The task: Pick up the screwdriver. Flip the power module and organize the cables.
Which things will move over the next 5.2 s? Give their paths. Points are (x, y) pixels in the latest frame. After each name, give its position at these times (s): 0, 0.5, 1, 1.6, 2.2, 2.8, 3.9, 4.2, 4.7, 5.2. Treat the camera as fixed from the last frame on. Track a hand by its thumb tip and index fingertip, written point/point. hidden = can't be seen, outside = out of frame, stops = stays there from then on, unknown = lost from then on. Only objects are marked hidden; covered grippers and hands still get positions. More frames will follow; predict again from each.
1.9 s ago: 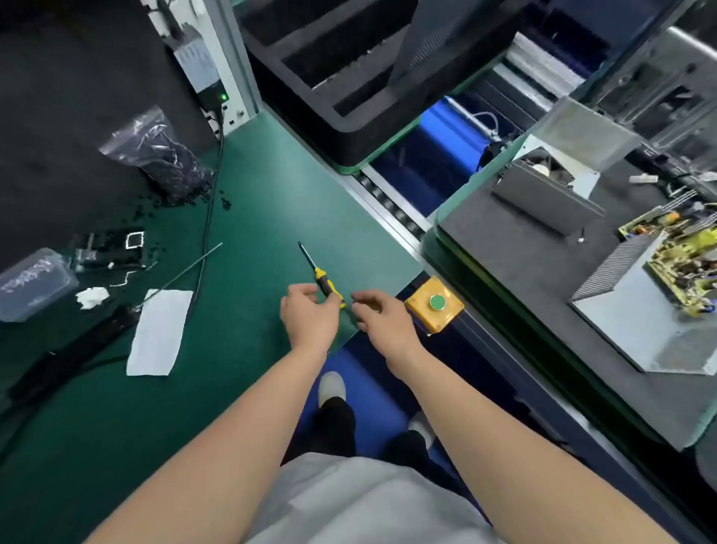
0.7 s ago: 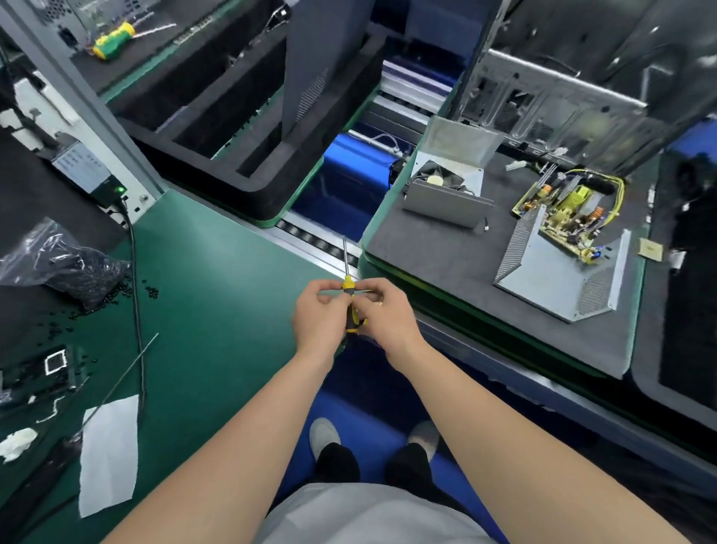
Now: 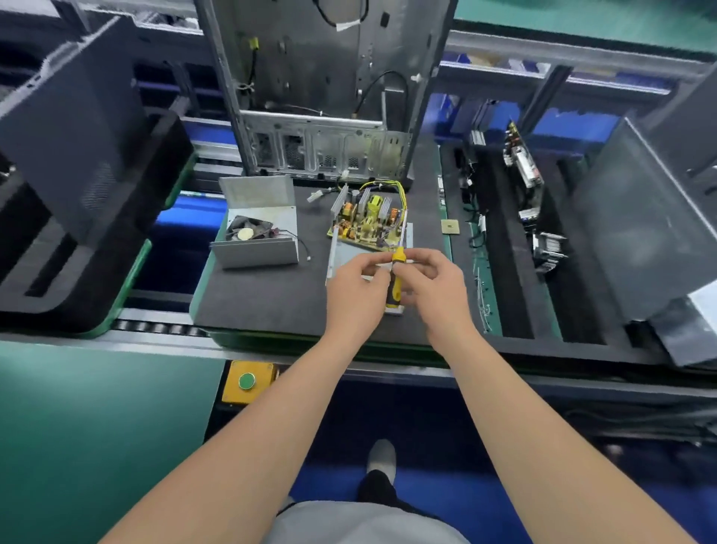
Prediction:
yellow and black screwdriver: (399, 262) (444, 276) (429, 294) stops
power module circuit board: (367, 220) (367, 220) (367, 220) (372, 217) (371, 226) (366, 232) (365, 224) (367, 227) (371, 219) (356, 234)
power module metal base tray: (353, 260) (353, 260) (353, 260) (353, 260) (353, 260) (353, 260) (371, 265) (371, 270) stops
yellow and black cable bundle: (379, 184) (379, 184) (379, 184) (379, 184) (379, 184) (379, 184) (342, 188) (341, 188) (339, 186) (349, 167)
left hand: (383, 266)/(395, 254) (434, 275)/(442, 266) (405, 267)/(414, 248) (376, 245)/(391, 234) (343, 232)/(325, 208) (345, 233)/(339, 206) (342, 247)/(335, 200) (346, 250)/(333, 199) (346, 235)/(342, 196) (341, 223)/(353, 208)
right hand: (396, 267)/(400, 256) (443, 278)/(448, 271) (432, 290)/(436, 286) (425, 262)/(436, 265) (401, 204)/(401, 196) (362, 208)/(367, 179) (379, 195)/(374, 175) (379, 203)/(374, 175) (395, 198)/(378, 170) (384, 199)/(348, 186)

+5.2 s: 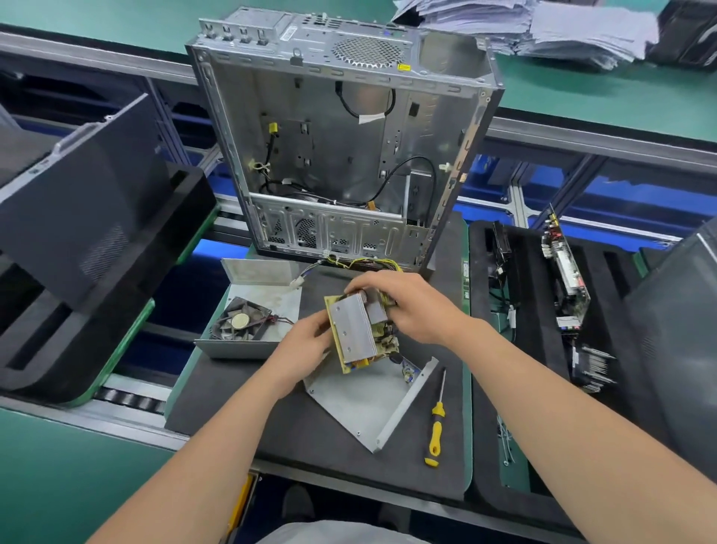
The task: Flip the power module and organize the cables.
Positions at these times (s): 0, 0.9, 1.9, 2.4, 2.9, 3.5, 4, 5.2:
power module circuit board: (362, 328) (369, 325) (383, 300) (375, 314) (363, 335) (372, 328) (369, 326) (382, 333)
power module metal base tray: (370, 396) (379, 397) (376, 369) (383, 371) (388, 379) (389, 386) (382, 388) (401, 382)
yellow and black cable bundle: (358, 264) (369, 265) (349, 270) (371, 254) (348, 269) (352, 272) (350, 273) (349, 282)
left hand: (342, 327)/(357, 312) (347, 332)/(360, 314) (323, 315)/(336, 297) (342, 337)/(355, 308) (339, 314)/(349, 302) (337, 315)/(354, 306) (336, 318)/(353, 306) (351, 366)/(373, 319)
right hand: (393, 306)/(352, 291) (404, 305)/(359, 286) (411, 289)/(384, 265) (398, 291)/(369, 268) (382, 318)/(353, 284) (368, 353)/(400, 269) (341, 359)/(397, 285) (374, 361)/(393, 293)

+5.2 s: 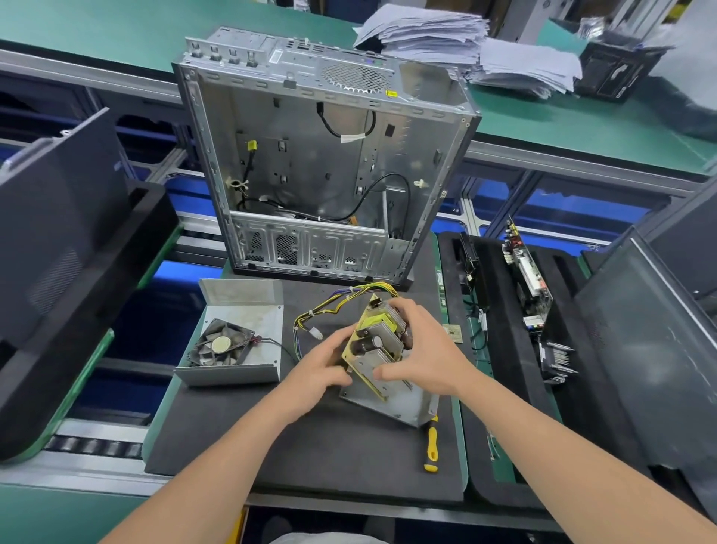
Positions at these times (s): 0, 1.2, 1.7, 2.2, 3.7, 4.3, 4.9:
power module circuit board: (376, 345) (383, 363) (385, 364) (385, 366) (400, 371) stops
power module metal base tray: (394, 393) (400, 396) (402, 398) (400, 397) (418, 400) (418, 400) (422, 384)
yellow and black cable bundle: (338, 297) (349, 312) (351, 311) (352, 314) (329, 313) stops
left hand: (349, 381)/(365, 332) (358, 361)/(379, 325) (354, 359)/(375, 324) (355, 359)/(377, 324) (395, 406)/(405, 363) (395, 407)/(404, 360) (421, 413)/(389, 366)
right hand: (372, 373)/(383, 305) (383, 393)/(390, 330) (385, 391)/(391, 328) (383, 395)/(394, 339) (426, 370)/(444, 368) (426, 370)/(433, 367) (440, 321)/(432, 310)

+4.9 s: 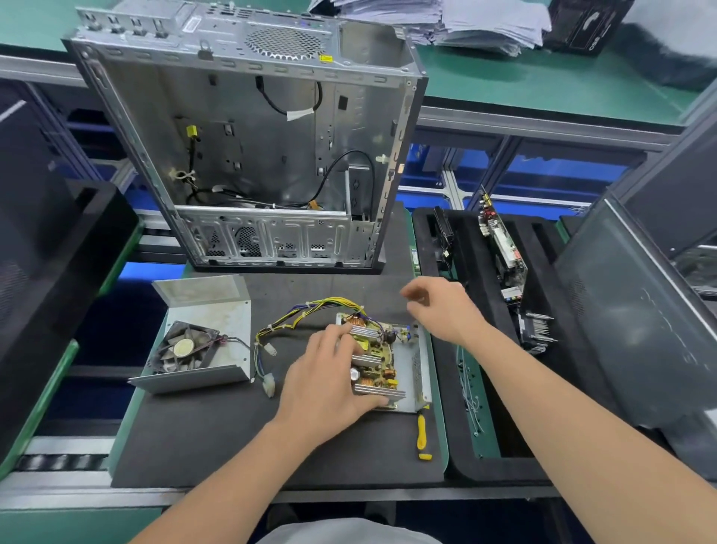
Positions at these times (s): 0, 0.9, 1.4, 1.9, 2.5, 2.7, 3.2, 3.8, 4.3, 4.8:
power module circuit board: (370, 361) (355, 373) (356, 374) (354, 374) (356, 371) (363, 368) stops
power module metal base tray: (394, 370) (363, 373) (363, 374) (361, 374) (364, 371) (384, 371) (383, 370) (382, 368) stops
yellow and black cable bundle: (305, 308) (305, 308) (305, 308) (305, 308) (305, 308) (296, 299) (300, 297) (294, 303) (287, 301) (281, 310)
left hand: (392, 400)/(359, 354) (329, 341)/(325, 317) (326, 340)/(320, 320) (330, 342)/(324, 319) (331, 344)/(316, 316) (326, 336)/(319, 311) (322, 299)/(327, 305) (316, 314)/(321, 317) (314, 314)/(313, 313) (318, 318)/(318, 318)
right hand: (412, 302)/(403, 292) (359, 413)/(337, 326) (367, 418)/(340, 337) (363, 412)/(336, 332) (346, 405)/(338, 328) (398, 306)/(388, 291) (399, 314)/(393, 300) (398, 314)/(392, 300) (400, 314)/(396, 303) (405, 312)/(398, 307)

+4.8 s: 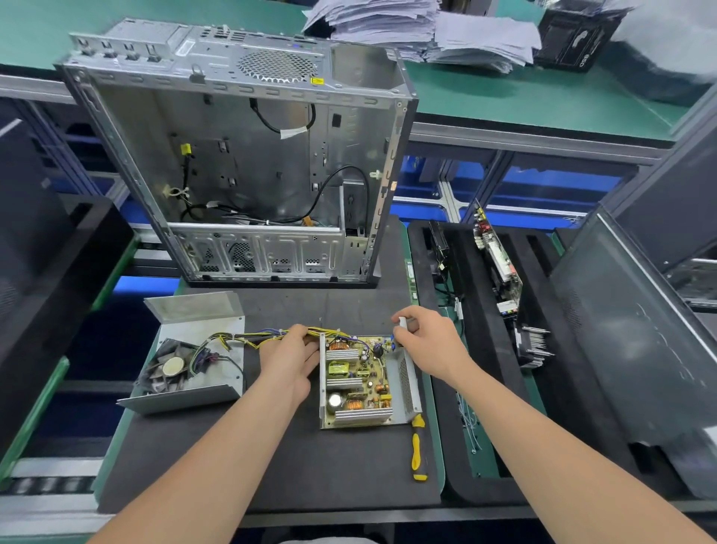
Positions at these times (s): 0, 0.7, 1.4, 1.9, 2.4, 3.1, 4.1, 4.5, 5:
power module circuit board: (358, 380) (353, 372) (348, 364) (342, 363) (336, 361) (332, 362) (332, 361) (332, 364) (339, 366)
power module metal base tray: (376, 381) (367, 374) (358, 366) (355, 365) (347, 364) (344, 365) (344, 365) (342, 369) (356, 378)
yellow and black cable bundle: (269, 334) (269, 279) (285, 278) (284, 290) (268, 279) (301, 285) (295, 289) (258, 288) (271, 291)
left hand: (312, 335)/(312, 334) (297, 294)/(276, 278) (265, 254)/(262, 278) (248, 267)/(255, 288) (310, 302)/(302, 303) (311, 288)/(313, 291) (311, 294)/(307, 290) (312, 308)/(311, 306) (337, 402)/(336, 376)
right hand: (399, 327)/(392, 322) (399, 324)/(394, 322) (397, 325)/(393, 326) (389, 321)/(389, 321) (379, 316)/(381, 316) (379, 329)/(383, 320) (377, 324)/(381, 318) (378, 320)/(383, 306) (371, 343)/(389, 309)

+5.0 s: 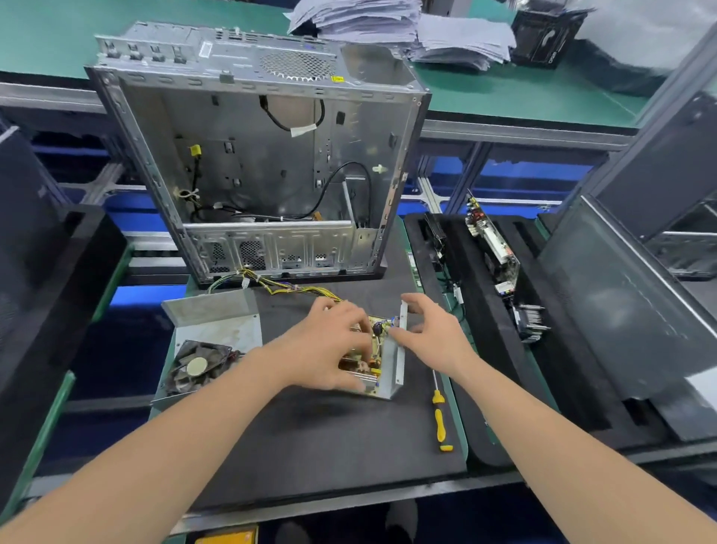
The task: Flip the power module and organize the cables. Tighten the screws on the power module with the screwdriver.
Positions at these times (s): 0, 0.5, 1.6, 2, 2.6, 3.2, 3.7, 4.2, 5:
left hand: (367, 384)/(361, 361) (347, 380)/(344, 370) (363, 322)/(373, 324) (434, 324)/(451, 325) (447, 344)/(461, 340) (435, 348)/(445, 340) (438, 348)/(450, 340) (452, 341)/(459, 331) (396, 307)/(394, 305)
right hand: (390, 328)/(402, 296) (391, 337)/(404, 293) (452, 325)/(433, 308) (503, 330)/(482, 322) (508, 345)/(493, 339) (468, 378)/(459, 382) (466, 359)/(465, 365) (461, 333)/(460, 340) (402, 302)/(396, 313)

